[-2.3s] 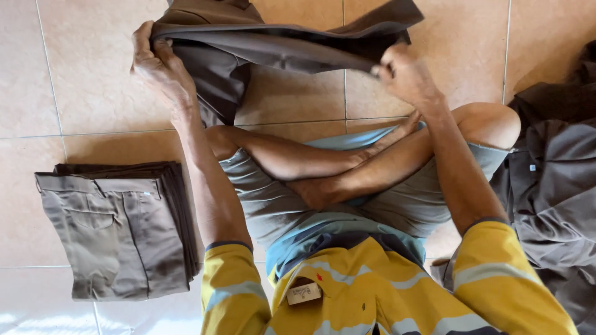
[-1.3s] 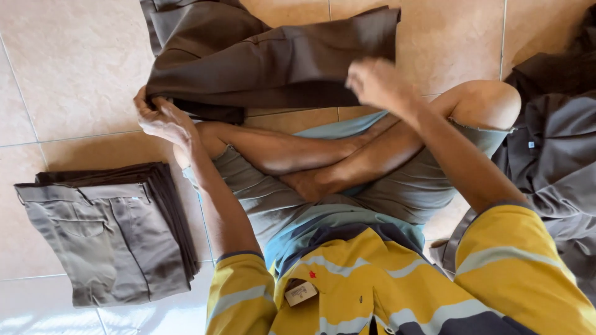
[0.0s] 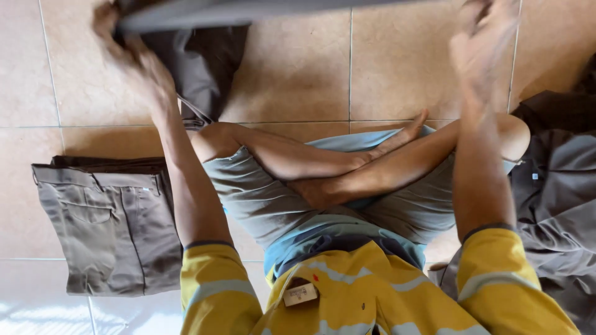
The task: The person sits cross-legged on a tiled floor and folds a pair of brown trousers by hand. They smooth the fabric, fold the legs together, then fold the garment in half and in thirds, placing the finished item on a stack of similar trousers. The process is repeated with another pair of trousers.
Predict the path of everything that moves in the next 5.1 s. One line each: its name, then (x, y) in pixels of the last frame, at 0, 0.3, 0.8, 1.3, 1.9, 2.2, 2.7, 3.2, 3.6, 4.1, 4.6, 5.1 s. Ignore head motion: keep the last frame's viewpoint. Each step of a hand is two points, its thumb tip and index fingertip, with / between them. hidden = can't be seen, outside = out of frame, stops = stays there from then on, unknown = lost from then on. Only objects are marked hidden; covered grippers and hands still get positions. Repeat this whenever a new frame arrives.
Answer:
brown trousers: (223, 28) (293, 50) (278, 53) (293, 59) (291, 58) (293, 65) (290, 61) (289, 59) (293, 53) (302, 57) stops
left hand: (128, 37)/(122, 15) (183, 111)/(188, 97) (256, 96)/(253, 74) (278, 100)/(277, 102) (277, 101)/(278, 101) (275, 97)/(276, 99) (274, 106)/(272, 103) (272, 103)/(254, 77) (276, 100)/(259, 70) (288, 106)/(273, 77) (287, 107)/(274, 76) (295, 114)/(306, 94)
right hand: (476, 18)/(478, 3) (386, 82)/(388, 80) (387, 80)/(392, 81) (411, 58)/(413, 67) (414, 61)/(416, 66) (410, 64)/(415, 64) (405, 70)/(417, 69) (407, 61)/(420, 63) (402, 40)/(414, 36) (422, 42)/(438, 35) (424, 54)/(437, 50) (414, 34)/(422, 32)

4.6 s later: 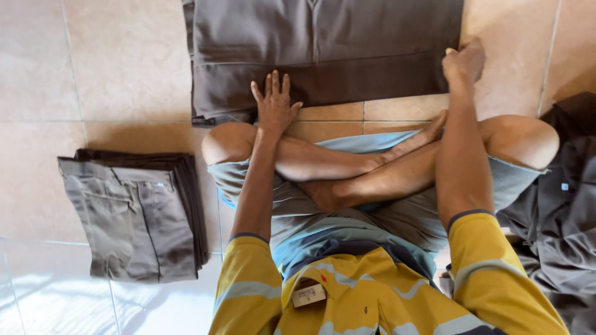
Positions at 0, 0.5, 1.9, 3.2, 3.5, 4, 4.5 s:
brown trousers: (319, 54) (319, 50) (321, 59) (305, 50) (292, 48) (322, 52) (319, 51)
left hand: (300, 105)/(286, 74) (307, 113)/(320, 92) (330, 113)/(329, 84) (319, 60)/(312, 59) (297, 74)/(290, 77) (331, 73)/(317, 66) (327, 65)/(322, 68)
right hand: (449, 50)/(464, 45) (438, 28)/(447, 27) (411, 57)/(425, 48) (441, 45)/(447, 41) (420, 41)/(430, 56) (457, 52)/(468, 54) (458, 48)/(466, 55)

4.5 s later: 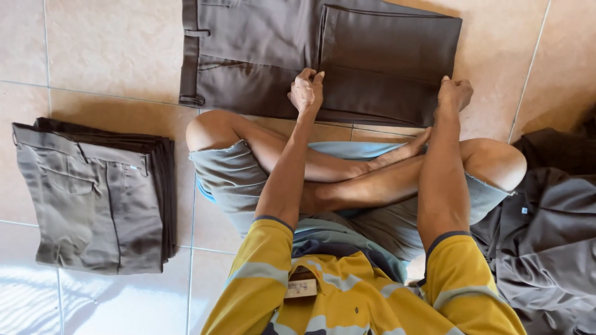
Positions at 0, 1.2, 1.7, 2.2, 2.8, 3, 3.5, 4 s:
brown trousers: (317, 58) (364, 69) (292, 66) (309, 59) (335, 56) (337, 58) (339, 54) (337, 61)
left hand: (324, 73)/(318, 75) (354, 92)/(349, 87) (332, 96)/(345, 92) (335, 108)/(341, 109) (314, 80)/(289, 62) (315, 80)/(290, 62) (317, 78)/(290, 60) (289, 80)/(265, 75)
right hand: (446, 76)/(451, 83) (520, 47)/(527, 60) (303, 25)/(311, 31) (363, 75)/(374, 75) (352, 63)/(368, 38) (382, 34)/(406, 9) (382, 28)/outside (361, 73)/(376, 50)

